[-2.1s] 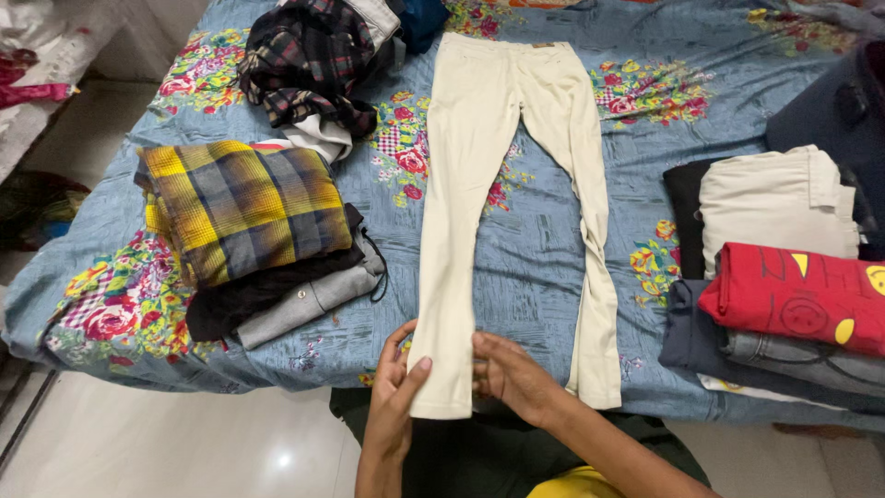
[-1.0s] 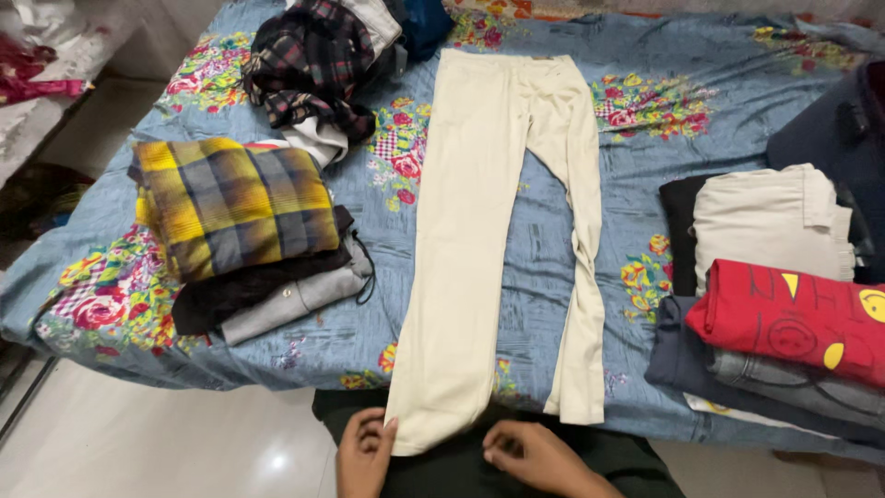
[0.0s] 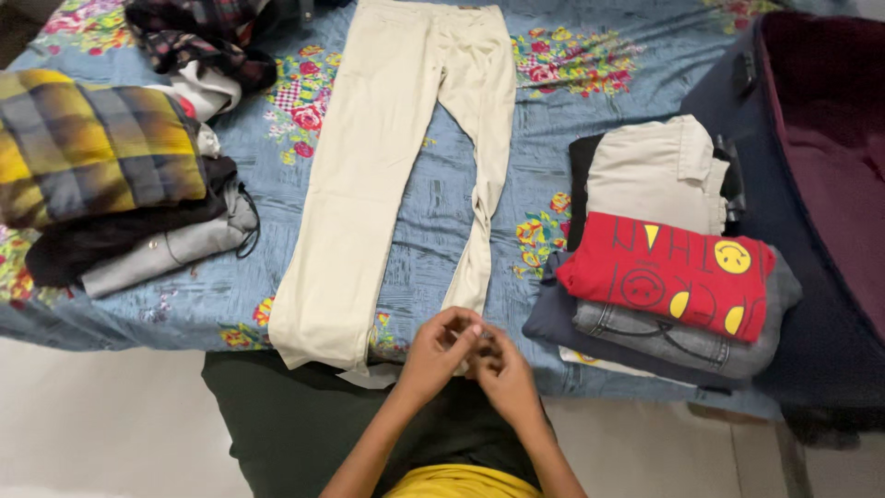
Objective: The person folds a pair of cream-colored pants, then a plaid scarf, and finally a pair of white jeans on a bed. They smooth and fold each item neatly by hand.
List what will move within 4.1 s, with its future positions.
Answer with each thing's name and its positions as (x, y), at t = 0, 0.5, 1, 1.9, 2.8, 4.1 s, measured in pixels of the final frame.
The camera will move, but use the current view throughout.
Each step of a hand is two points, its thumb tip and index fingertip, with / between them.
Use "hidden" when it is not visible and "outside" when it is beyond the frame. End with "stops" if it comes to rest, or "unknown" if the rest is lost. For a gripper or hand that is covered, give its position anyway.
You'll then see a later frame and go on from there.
cream-colored pants: (376, 152) (360, 180) (358, 168) (368, 144) (381, 149) (393, 141)
left hand: (475, 333)/(474, 322) (484, 334)/(479, 313) (512, 315)/(517, 311) (446, 331)/(459, 311) (371, 298)/(372, 281) (441, 189)/(435, 186)
right hand: (471, 355)/(475, 324) (490, 351)/(490, 327) (598, 328)/(606, 327) (517, 350)/(496, 330) (449, 256)/(451, 240) (494, 46)/(491, 49)

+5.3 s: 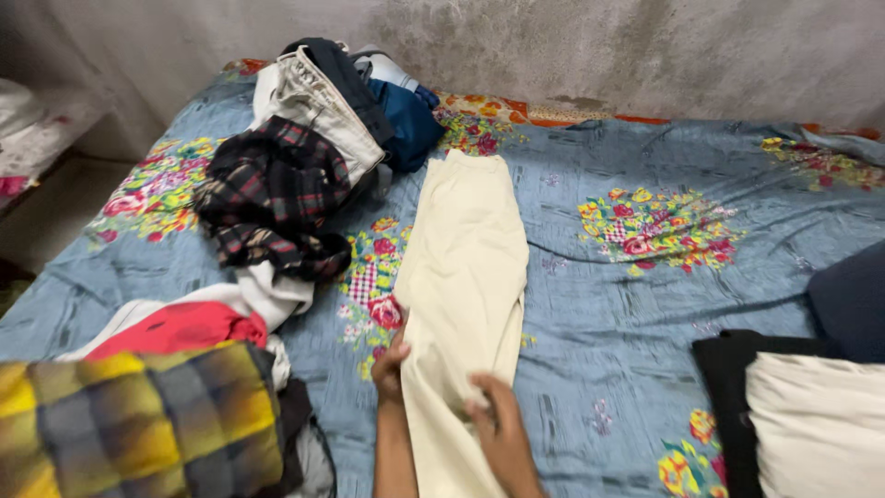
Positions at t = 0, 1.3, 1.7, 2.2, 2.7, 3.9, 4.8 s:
cream-colored pants: (463, 325) (454, 460) (454, 425) (450, 472) (463, 445) (526, 467) outside
left hand: (400, 350)/(423, 309) outside outside outside outside outside outside
right hand: (478, 397)/(481, 381) outside outside outside outside outside outside

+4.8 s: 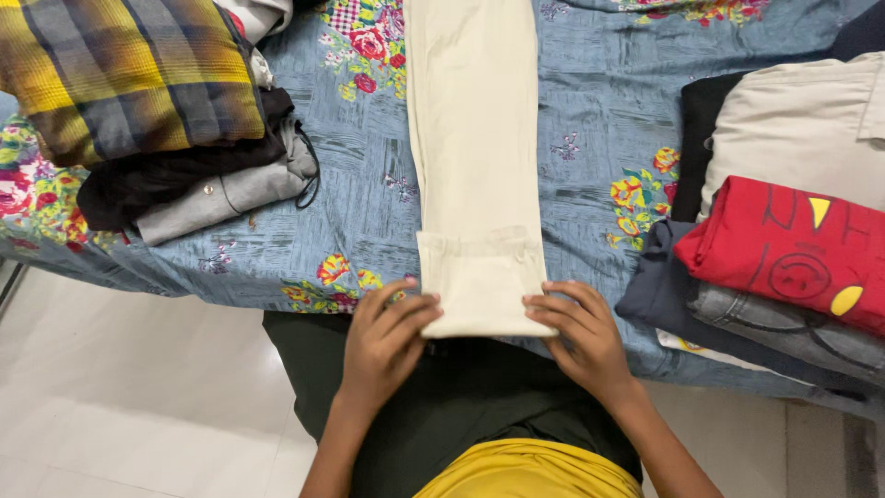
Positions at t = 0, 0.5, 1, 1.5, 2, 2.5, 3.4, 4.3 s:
cream-colored pants: (477, 145) (501, 161) (509, 160) (509, 155) (486, 116) (487, 102) (486, 124) (492, 171)
left hand: (419, 333)/(434, 310) (438, 354)/(453, 316) (500, 319)/(478, 273) (464, 311)/(470, 283) (454, 230)/(436, 217) (443, 265)/(427, 214) (450, 273)/(461, 247) (470, 327)/(411, 283)
right hand: (545, 332)/(534, 312) (541, 324)/(535, 293) (556, 322)/(555, 292) (565, 329)/(563, 300) (531, 209)/(539, 210) (551, 239)/(572, 193) (537, 275)/(535, 212) (530, 298)/(530, 271)

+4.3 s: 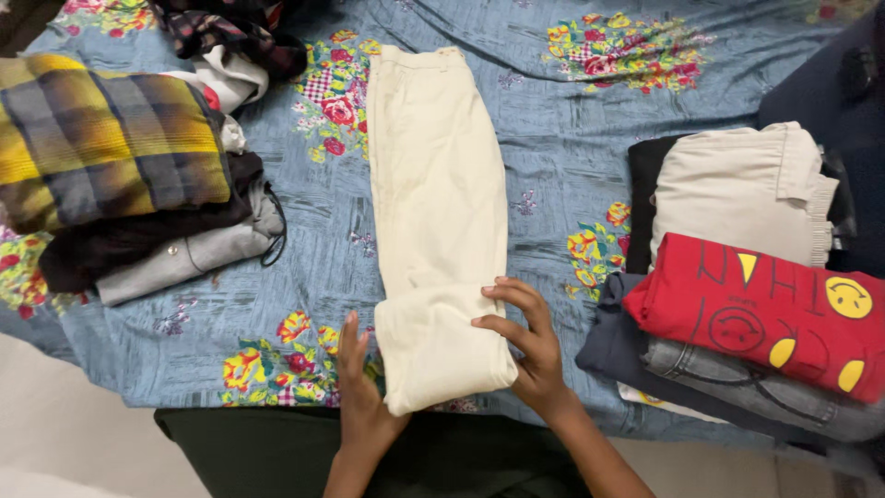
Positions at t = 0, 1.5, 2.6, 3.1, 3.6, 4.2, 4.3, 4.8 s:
cream-colored pants: (440, 228) (436, 194) (439, 224) (432, 194) (437, 190) (432, 191) (435, 209) (414, 222)
left hand: (428, 379)/(367, 337) (407, 306)/(381, 251) (428, 347)/(398, 279) (403, 225)/(383, 240) (413, 295)/(403, 244) (397, 268)/(403, 244) (395, 281)/(402, 256) (346, 218)/(327, 216)
right hand: (482, 349)/(480, 322) (524, 266)/(529, 229) (496, 299)/(497, 288) (466, 211)/(488, 209) (521, 237)/(535, 208) (539, 278)/(524, 226) (525, 285)/(524, 225) (469, 206)/(477, 189)

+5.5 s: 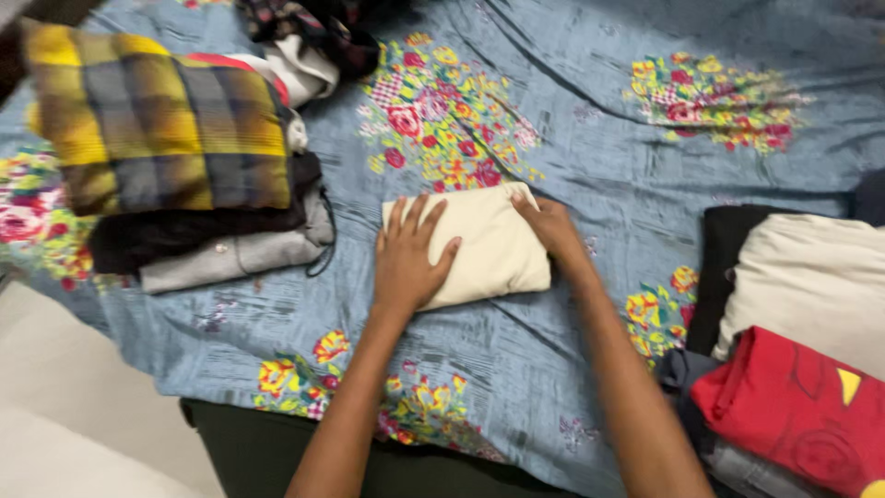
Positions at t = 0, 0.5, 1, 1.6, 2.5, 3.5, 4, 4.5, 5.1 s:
cream-colored pants: (473, 246) (473, 251) (389, 254) (196, 102) (192, 105) (173, 120) stops
dark plaid scarf: (311, 28) (311, 28) (311, 28) (311, 28) (311, 28) outside (443, 85) (431, 237) (605, 228)
left hand: (458, 240)/(441, 198) (437, 247)/(388, 215) (304, 250)/(297, 224) (148, 95)/(93, 54) (165, 100)/(148, 73) (370, 27)/outside (553, 171)/(557, 174) (535, 388)/(531, 364) (490, 360)/(507, 352)
right hand: (517, 192)/(509, 206) (519, 248)/(529, 233) (459, 240)/(441, 226) (251, 72)/outside (190, 120)/(173, 77) (517, 185)/(532, 155) (519, 187)/(533, 158) (525, 180)/(517, 171) (563, 368)/(543, 363)

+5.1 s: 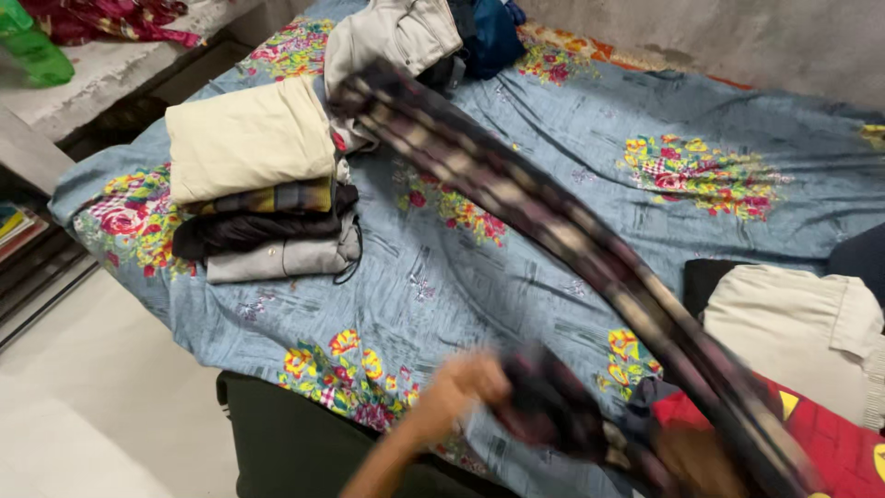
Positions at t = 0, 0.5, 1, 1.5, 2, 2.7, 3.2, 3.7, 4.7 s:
dark plaid scarf: (581, 249) (584, 352) (569, 411) (598, 174) (560, 216) (535, 235) (559, 268) (556, 270) (513, 290)
left hand: (479, 356)/(495, 355) (541, 310)/(524, 253) (525, 377)/(524, 374) outside (508, 361)/(496, 322) (493, 350)/(495, 342) (558, 426)/(561, 405) (488, 355)/(493, 346) (427, 384)/(428, 385)
right hand: (545, 376)/(529, 373) (567, 452)/(556, 445) (555, 487)/(544, 468) (595, 200)/(599, 188) (536, 351)/(569, 327) (538, 413)/(533, 394) (569, 419)/(546, 392) (557, 388)/(550, 359) (574, 433)/(569, 416)

